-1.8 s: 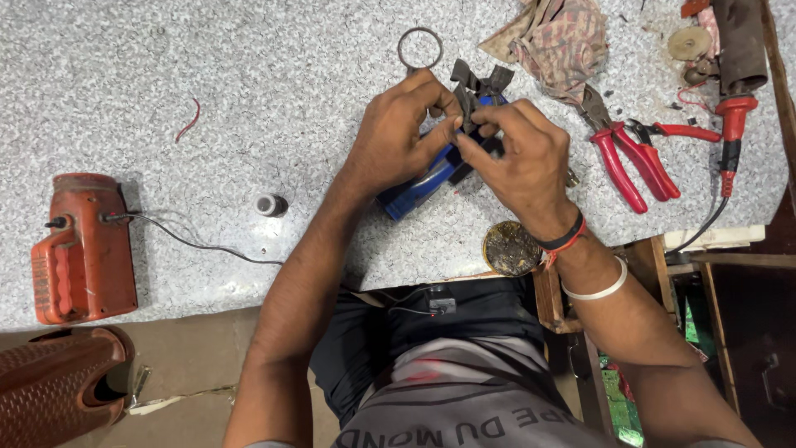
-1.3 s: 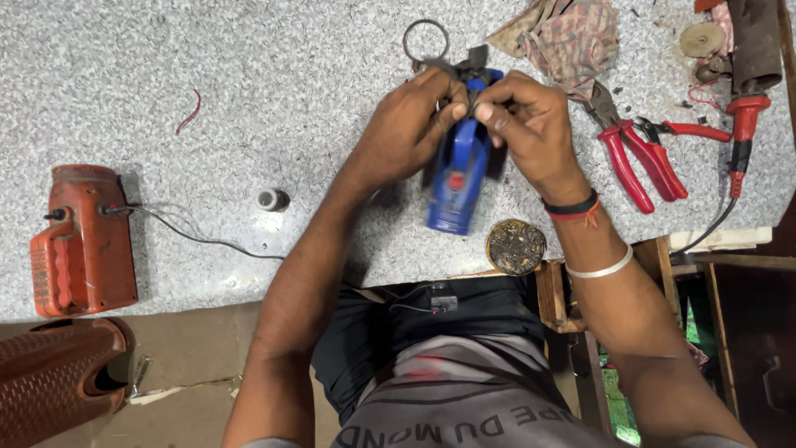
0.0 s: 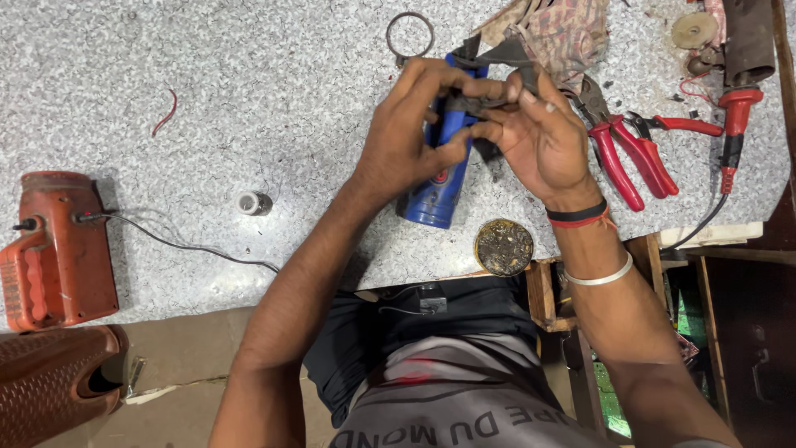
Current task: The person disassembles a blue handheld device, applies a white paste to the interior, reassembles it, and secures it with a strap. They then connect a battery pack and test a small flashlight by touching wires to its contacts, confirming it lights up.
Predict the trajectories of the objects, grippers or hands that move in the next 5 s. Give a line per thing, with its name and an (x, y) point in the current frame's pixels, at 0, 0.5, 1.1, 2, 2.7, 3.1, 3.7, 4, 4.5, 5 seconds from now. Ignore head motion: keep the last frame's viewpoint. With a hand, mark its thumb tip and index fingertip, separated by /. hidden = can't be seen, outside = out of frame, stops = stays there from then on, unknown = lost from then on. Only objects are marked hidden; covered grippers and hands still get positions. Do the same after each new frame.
blue flashlight body: (448, 147) (447, 136) (445, 145) (446, 144) (456, 157) (456, 153) (456, 157) (457, 159) (457, 157) (463, 164)
dark fabric strap: (498, 72) (499, 82) (477, 106) (495, 102) (476, 90) (477, 87) (475, 88) (477, 90) (479, 88) (484, 85)
left hand: (467, 137)/(466, 77) (454, 138)/(463, 90) (458, 138)/(463, 101) (468, 123)/(463, 109) (469, 122)/(457, 111) (465, 118)/(461, 106) (460, 122)/(446, 104) (469, 127)/(445, 106) (465, 134)/(461, 108) (476, 127)/(476, 97)
right hand: (529, 88)/(516, 93) (534, 96)/(545, 78) (483, 135)/(483, 127) (494, 136)/(507, 127) (481, 118)/(491, 119) (478, 125)/(488, 113) (471, 125)/(486, 120) (474, 134)/(489, 124) (477, 136)/(486, 123) (486, 123)/(498, 118)

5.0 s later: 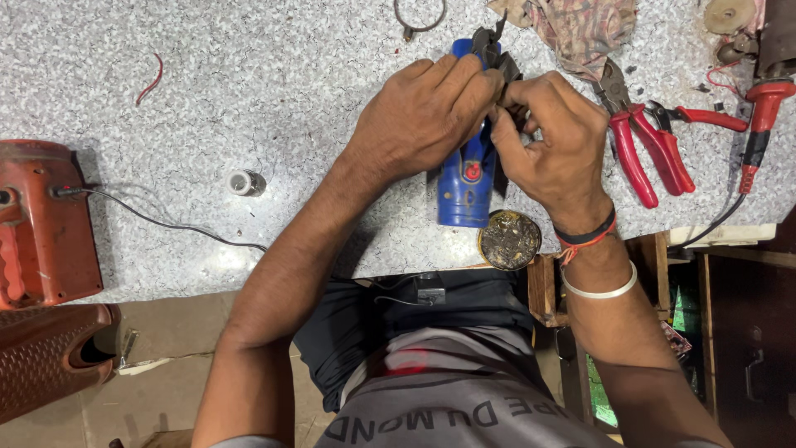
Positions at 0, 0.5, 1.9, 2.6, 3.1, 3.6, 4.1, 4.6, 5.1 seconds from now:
left hand: (486, 110)/(487, 77) (481, 115)/(472, 94) (473, 137)/(476, 108) (466, 114)/(470, 100) (485, 131)/(472, 83) (458, 97)/(448, 83) (460, 92)/(452, 62) (473, 117)/(466, 48) (460, 129)/(454, 32)
right hand: (497, 106)/(509, 101) (491, 110)/(500, 99) (492, 114)/(497, 97) (496, 117)/(501, 96) (483, 109)/(492, 105) (495, 112)/(501, 106) (492, 118)/(497, 95) (496, 105)/(511, 94) (511, 94)/(518, 83)

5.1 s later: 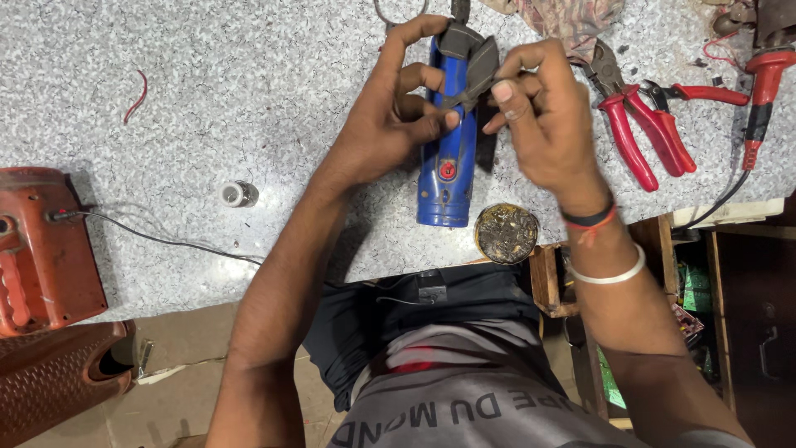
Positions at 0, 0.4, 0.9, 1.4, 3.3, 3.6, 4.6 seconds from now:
blue flashlight body: (449, 137) (417, 116) (403, 112) (413, 111) (427, 145) (429, 147) (435, 146)
dark fabric strap: (473, 65) (399, 37) (427, 89) stops
clear round lens: hidden hidden hidden hidden (349, 171) (347, 177) (297, 149)
left hand: (452, 122)/(438, 24) (383, 53)/outside (346, 128)/(332, 88) (397, 172)/(351, 126) (379, 201)/(354, 140) (375, 209)/(348, 141) (335, 172)/(293, 117)
right hand: (501, 84)/(507, 71) (463, 134)/(452, 80) (420, 178)/(363, 132) (423, 164)/(367, 110) unknown

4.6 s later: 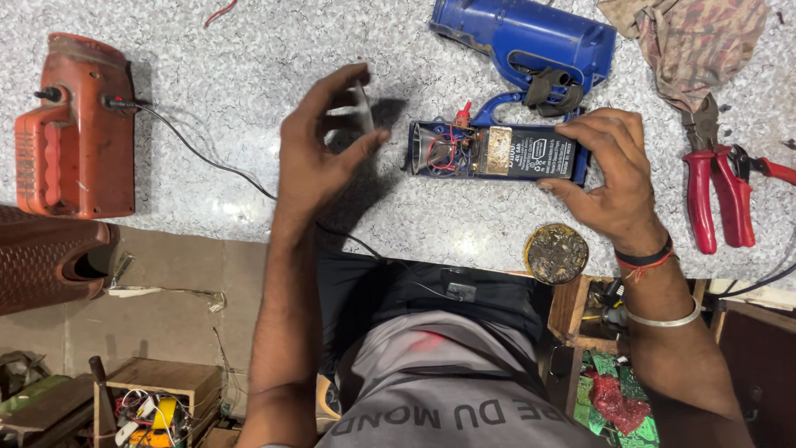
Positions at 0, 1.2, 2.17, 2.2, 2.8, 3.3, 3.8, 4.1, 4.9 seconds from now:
blue flashlight body: (495, 147) (491, 153) (498, 146) (499, 146) (498, 129) (504, 118) (498, 105) stops
silver reflector cone: (423, 148) (384, 117) (401, 162) (397, 169) (350, 148) stops
small red switch: (463, 116) (443, 130) (424, 155) (419, 165) (425, 173) stops
left hand: (394, 143)/(370, 74) (389, 143)/(380, 81) (415, 170)/(420, 138) (410, 180)/(417, 148) (455, 191)/(440, 107) (454, 174)/(448, 104) (445, 164)/(437, 98) (444, 163)/(437, 96) (442, 163)/(433, 90)
right hand: (535, 184)/(565, 129) (533, 186)/(561, 137) (540, 184)/(564, 142) (541, 183)/(565, 142) (549, 165)/(562, 117) (549, 167)/(567, 144) (535, 182)/(578, 159) (528, 199)/(584, 166) (538, 197)/(569, 150)

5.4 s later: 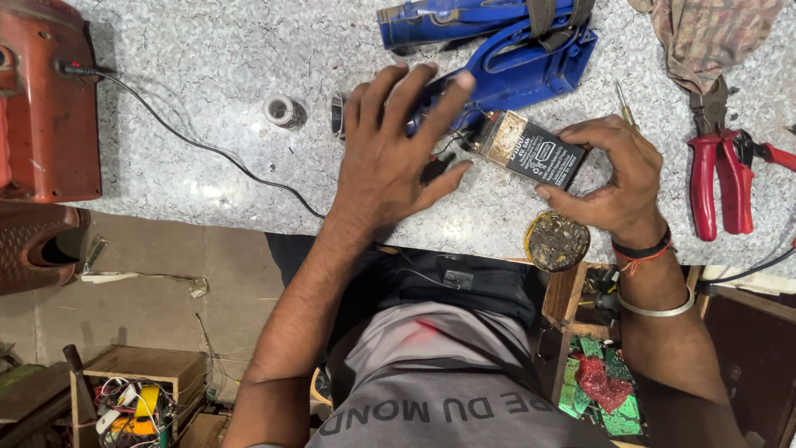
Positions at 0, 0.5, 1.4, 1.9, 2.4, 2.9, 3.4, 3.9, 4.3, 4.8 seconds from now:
black charging cable: (214, 149) (214, 149) (214, 149) (272, 173) (290, 152) (352, 145) (349, 134) (338, 136) (420, 174) (396, 151)
orange handheld flashlight: (46, 102) (46, 102) (46, 102) (41, 81) (42, 90) (36, 106) stops
left hand: (472, 171)/(459, 85) (477, 171)/(464, 89) (162, 137)/(143, 111) (77, 57)/(73, 30) (90, 53)/(89, 41) (224, 73)/(213, 63) (201, 67)/(186, 54) (187, 66)/(162, 48) (333, 93)/(326, 69) (420, 32)/(424, 18)
right hand: (537, 183)/(570, 137) (544, 172)/(574, 135) (624, 119)/(625, 126) (608, 120)/(612, 129) (604, 122)/(610, 130) (605, 115)/(615, 121) (614, 114)/(623, 120) (631, 115)/(636, 118) (635, 71)/(658, 49) (535, 63)/(539, 18)

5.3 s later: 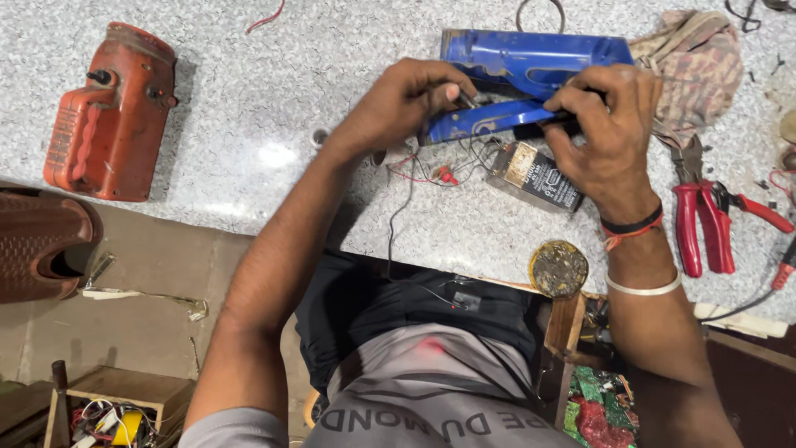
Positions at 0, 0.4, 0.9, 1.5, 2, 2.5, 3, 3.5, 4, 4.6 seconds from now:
blue flashlight body: (510, 119) (509, 127) (494, 134) (497, 125) (494, 127) (493, 132) (494, 130) (497, 128) stops
blue flashlight cover half: (535, 60) (549, 48) (529, 55) (507, 65) (499, 66) (508, 63) (508, 61) (504, 68) stops
dark fabric strap: (580, 88) (587, 93) (572, 89) (555, 81) (554, 78) (551, 83) (549, 79) (548, 80) (562, 82) (562, 82)
silver reflector cone: (391, 161) (391, 161) (391, 161) (391, 161) (391, 161) (391, 161) (391, 161) (391, 161) (383, 170) (377, 175)
small red switch: (445, 175) (445, 175) (445, 175) (445, 175) (445, 175) (445, 175) (445, 175) (445, 175) (445, 175) (447, 194)
black charging cable: (410, 193) (416, 193) (408, 206) (422, 204) (413, 203) (402, 183) (397, 176) stops
left hand: (467, 94)/(476, 94) (474, 109)/(484, 103) (471, 105)/(472, 122) (464, 149)/(455, 118) (464, 127)/(457, 122) (459, 120)/(469, 129) (425, 108)/(450, 72) (356, 151)/(358, 116) (376, 192)/(374, 135) (380, 189)/(371, 130)
right hand: (557, 120)/(558, 108) (568, 127)/(567, 126) (536, 133)/(542, 105) (533, 135)/(530, 93) (534, 135)/(532, 93) (525, 131)/(529, 100) (529, 129)/(528, 93) (551, 116)/(553, 82) (457, 220)/(474, 201) (447, 197)/(462, 187)

